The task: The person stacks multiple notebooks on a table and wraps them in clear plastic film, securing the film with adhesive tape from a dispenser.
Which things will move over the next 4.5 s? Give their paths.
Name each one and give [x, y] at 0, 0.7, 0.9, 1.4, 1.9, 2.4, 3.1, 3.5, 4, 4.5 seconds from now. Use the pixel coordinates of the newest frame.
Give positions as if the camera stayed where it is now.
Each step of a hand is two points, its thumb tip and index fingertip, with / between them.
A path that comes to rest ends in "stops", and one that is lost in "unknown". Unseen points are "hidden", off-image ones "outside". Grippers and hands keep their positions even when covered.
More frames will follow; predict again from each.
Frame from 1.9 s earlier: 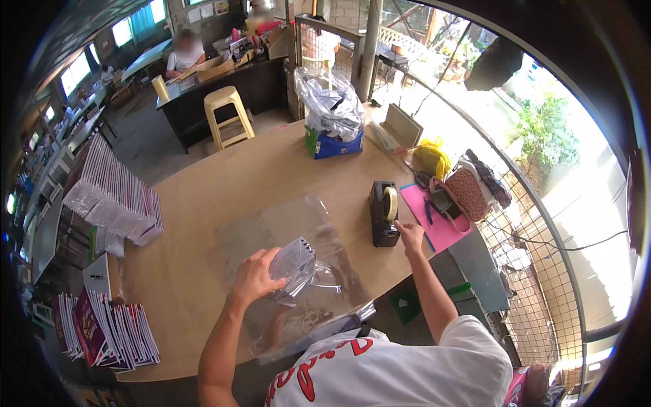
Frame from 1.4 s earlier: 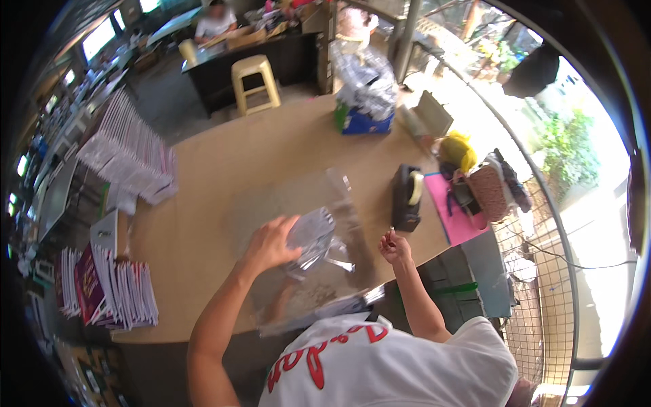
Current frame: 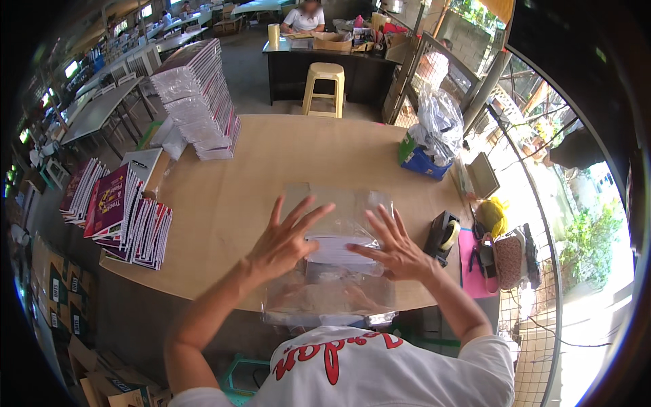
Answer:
left hand: [308, 255]/[333, 221] [347, 273]/[306, 241] [341, 272]/[297, 244] [343, 273]/[307, 245] [335, 292]/[333, 260] [314, 294]/[351, 263] [316, 318]/[331, 292] [326, 288]/[338, 260] [315, 292]/[336, 258] [311, 295]/[333, 260]
right hand: [381, 272]/[353, 241] [362, 244]/[369, 225] [365, 240]/[370, 220] [370, 269]/[377, 260] [385, 256]/[371, 230] [362, 253]/[361, 249] [343, 252]/[359, 192] [340, 240]/[362, 188] [455, 259]/[455, 263] [430, 267]/[426, 267]

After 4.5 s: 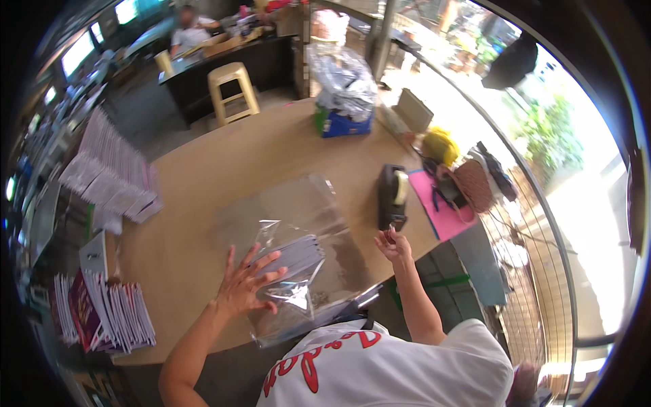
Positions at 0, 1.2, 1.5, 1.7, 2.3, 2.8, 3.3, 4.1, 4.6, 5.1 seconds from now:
plastic-wrapped bundle of spiral notebooks: [292, 263] [278, 272] [286, 261] [288, 259] [281, 259] [281, 265] [284, 256] [291, 252] [289, 253] [296, 249]
left hand: [279, 314]/[283, 272] [258, 276]/[229, 245] [281, 265]/[268, 265] [279, 256]/[267, 257] [284, 288]/[275, 253] [287, 274]/[263, 249] [279, 256]/[264, 256] [277, 250]/[274, 239] [270, 257]/[271, 257] [287, 269]/[288, 234]
right hand: [392, 226]/[388, 228] [324, 280]/[326, 252] [301, 256]/[306, 247] [300, 253]/[302, 243] [314, 267]/[300, 258] [318, 248]/[320, 232] [294, 247]/[298, 239] [298, 234]/[288, 222] [302, 265]/[296, 263] [317, 278]/[300, 270]

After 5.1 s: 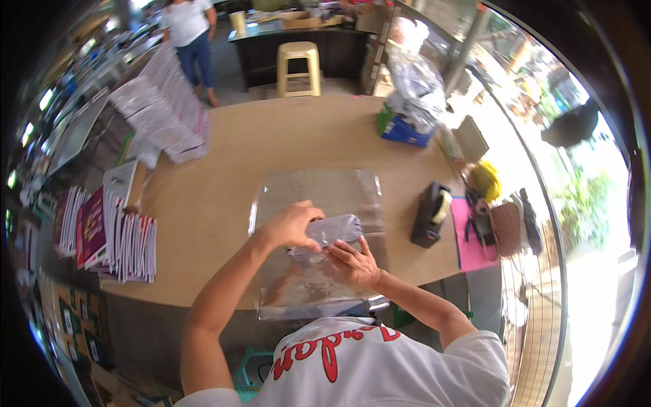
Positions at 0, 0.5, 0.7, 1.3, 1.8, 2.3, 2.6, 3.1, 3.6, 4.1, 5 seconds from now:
piece of clear adhesive tape: hidden [435, 228] [417, 246] [413, 257] [387, 279] [329, 245] [320, 252] hidden hidden hidden hidden
left hand: [314, 250]/[325, 217] [314, 250]/[316, 219] [313, 251]/[315, 218] [314, 248]/[319, 213] [315, 249]/[322, 212] [316, 248]/[317, 208] [316, 250]/[318, 214] [318, 251]/[320, 220] [318, 250]/[319, 213] [321, 252]/[315, 213] [315, 249]/[327, 230]
right hand: [338, 267]/[325, 255] [435, 226]/[434, 231] [420, 244]/[416, 245] [416, 252]/[410, 254] [387, 283]/[393, 277] [330, 244]/[337, 260] [316, 255]/[338, 260] [359, 251]/[360, 239] [350, 229]/[357, 218] [329, 221]/[350, 237] [332, 253]/[336, 264]

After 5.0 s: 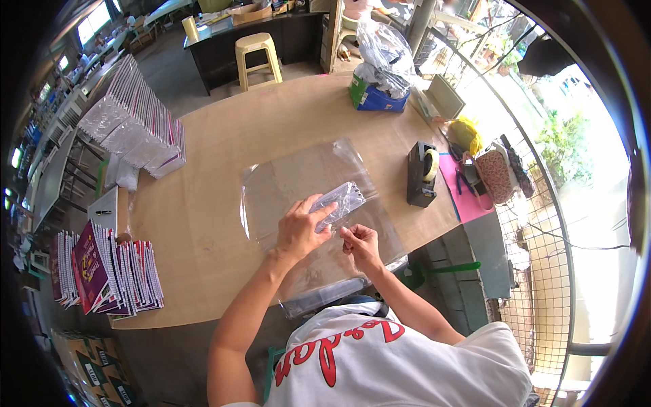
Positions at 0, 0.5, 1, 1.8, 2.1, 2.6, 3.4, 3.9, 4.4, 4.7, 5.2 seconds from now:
plastic-wrapped bundle of spiral notebooks: [336, 206] [331, 207] [293, 194] [93, 79] stops
stack of spiral notebooks with purple and dark blue covers: [90, 265] [90, 265] [90, 265] [90, 265] [91, 269] [94, 265] [220, 253] [316, 195] [325, 207] [327, 210] [312, 216]
left hand: [324, 227]/[333, 205] [326, 230]/[332, 201] [305, 244]/[256, 203] [74, 108]/[71, 97] [77, 288]/[79, 289] [59, 284]/[82, 272] [200, 273]/[188, 248] [313, 230]/[282, 191] [316, 231]/[293, 202] [309, 234]/[306, 231] [310, 243]/[318, 248]
right hand: [341, 227]/[346, 238] [332, 230]/[348, 232] [322, 192]/[314, 167] [117, 60]/[127, 52] [107, 233]/[126, 217] [102, 248]/[103, 250] [254, 237]/[256, 241] [343, 211]/[341, 171] [336, 228]/[347, 192] [328, 187]/[339, 181] [296, 203]/[311, 194]

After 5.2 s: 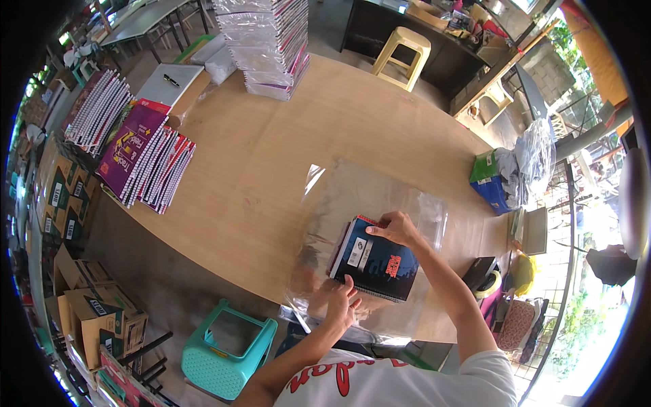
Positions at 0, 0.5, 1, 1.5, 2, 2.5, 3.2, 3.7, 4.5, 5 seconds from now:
stack of spiral notebooks with purple and dark blue covers: [374, 259] [375, 259] [380, 237] stops
clear plastic film sheet: [368, 249] [368, 249] [371, 248] [383, 238] [381, 241] [382, 248] [393, 226] [390, 222] [381, 220] [380, 218]
left hand: [349, 275]/[348, 279] [354, 299]/[344, 291] [328, 198]/[319, 197] [345, 272]/[345, 262] [347, 278]/[345, 278] [349, 286]/[349, 288] [337, 190]/[346, 170] [395, 285]/[406, 261] [385, 292]/[398, 267] [388, 290]/[400, 266]
right hand: [366, 231]/[381, 230] [374, 227]/[388, 214] [428, 230]/[434, 231] [438, 256]/[444, 254] [372, 305]/[380, 289] [371, 337]/[375, 317] [439, 249]/[439, 244] [390, 196]/[392, 201] [403, 176]/[405, 176] [407, 167]/[407, 165]

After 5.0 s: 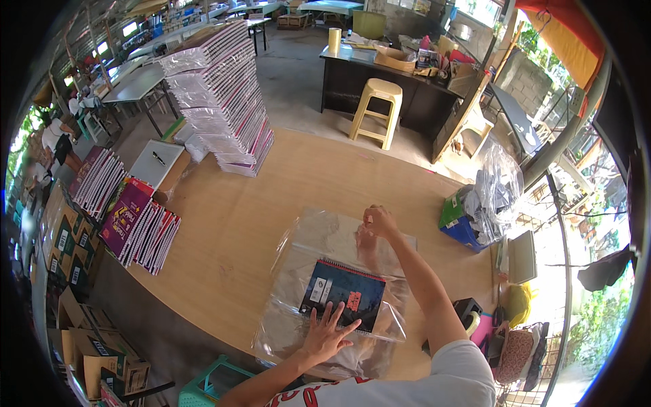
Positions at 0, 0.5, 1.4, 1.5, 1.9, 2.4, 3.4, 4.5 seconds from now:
clear plastic film sheet: [341, 277] [342, 278] [344, 273] [342, 274] [340, 275] [343, 278] [323, 281] [344, 281]
right hand: [368, 225]/[368, 222] [367, 236]/[367, 235] [366, 227]/[367, 209] [365, 232]/[368, 217] [365, 223]/[361, 221] [366, 250]/[358, 246] [357, 278]/[349, 272] [340, 309]/[336, 301]

